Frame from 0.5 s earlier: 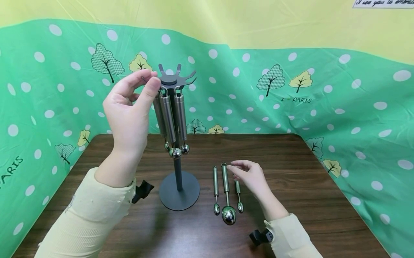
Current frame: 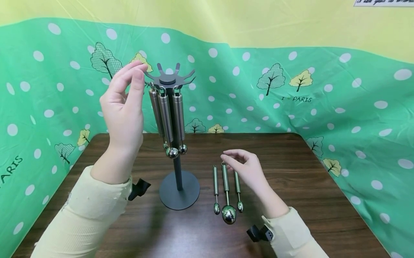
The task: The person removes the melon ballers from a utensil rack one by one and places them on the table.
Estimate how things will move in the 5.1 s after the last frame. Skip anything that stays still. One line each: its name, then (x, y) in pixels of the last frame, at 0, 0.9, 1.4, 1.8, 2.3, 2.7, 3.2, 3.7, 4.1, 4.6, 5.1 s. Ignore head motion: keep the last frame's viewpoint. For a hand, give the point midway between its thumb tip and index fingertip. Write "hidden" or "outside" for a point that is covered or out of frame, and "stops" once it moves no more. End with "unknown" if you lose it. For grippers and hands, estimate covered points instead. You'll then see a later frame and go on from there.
steel melon baller with small oval scoop: (179, 120) (179, 120) (179, 120) (179, 120) (178, 121) (183, 122) (187, 121) (201, 125) (211, 130) (222, 137) (227, 140)
left hand: (149, 69) (149, 64) (152, 67) (151, 67) (151, 68) (152, 70) (151, 69) (154, 70) (155, 71) (158, 74) (158, 75)
right hand: (230, 156) (214, 142) (203, 134) (191, 130) (184, 132) (188, 133) (193, 132) (205, 137) (216, 140) (227, 145) (233, 147)

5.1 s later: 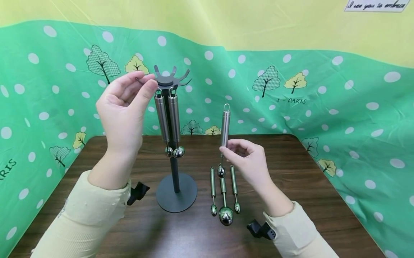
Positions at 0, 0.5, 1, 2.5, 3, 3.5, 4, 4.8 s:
steel melon baller with small oval scoop: (224, 140) (231, 144) (236, 151) (250, 174) (251, 179) (249, 184) stops
left hand: (155, 77) (145, 74) (144, 74) (149, 68) (150, 69) (152, 71) (153, 73) unknown
right hand: (230, 148) (236, 152) (242, 157) (257, 177) (258, 182) (256, 186) (253, 187) (253, 188)

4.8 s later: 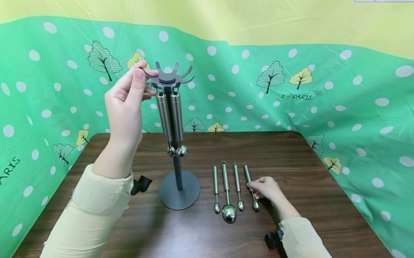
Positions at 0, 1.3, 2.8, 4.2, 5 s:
right hand: (256, 186) (256, 186) (253, 170) (218, 138) (201, 122)

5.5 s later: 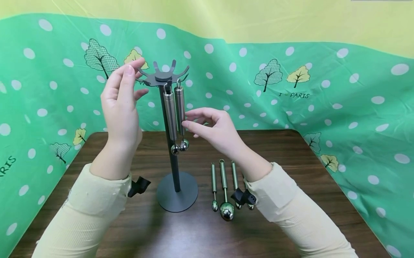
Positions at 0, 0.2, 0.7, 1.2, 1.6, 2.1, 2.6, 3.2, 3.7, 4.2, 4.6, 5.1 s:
steel melon baller with round scoop: (181, 115) (180, 115) (182, 118) (193, 114) (209, 118) (226, 131) (237, 144) (247, 154) (252, 164) (256, 170) (260, 174) (260, 178)
left hand: (141, 64) (142, 63) (142, 65) (143, 73) (142, 75) stops
right hand: (190, 120) (187, 120) (186, 124) (197, 122) (212, 126) (231, 138) (243, 147) (252, 154) (257, 163) (261, 169) (265, 172) (265, 177)

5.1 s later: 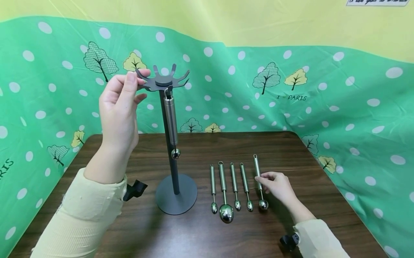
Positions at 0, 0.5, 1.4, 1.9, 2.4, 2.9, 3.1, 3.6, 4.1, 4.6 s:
steel melon baller with round scoop: (259, 180) (255, 183) (253, 182) (253, 183) (252, 183) (252, 187) stops
right hand: (264, 178) (262, 182) (262, 182) (263, 183) (263, 182) (265, 168) (263, 164) (250, 161) (234, 155) (213, 143)

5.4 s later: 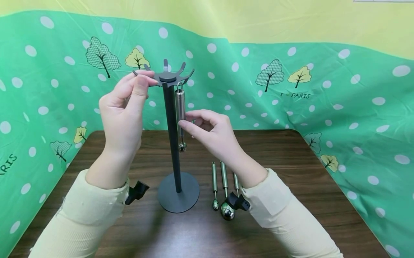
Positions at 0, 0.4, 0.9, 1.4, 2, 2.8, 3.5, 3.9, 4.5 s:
steel melon baller with small scoop: (181, 118) (178, 119) (184, 120) (189, 117) (212, 122) (250, 146) (269, 163) (276, 170) (277, 176)
right hand: (188, 121) (183, 126) (188, 127) (194, 125) (216, 129) (257, 147) (276, 163) (282, 168) (282, 172)

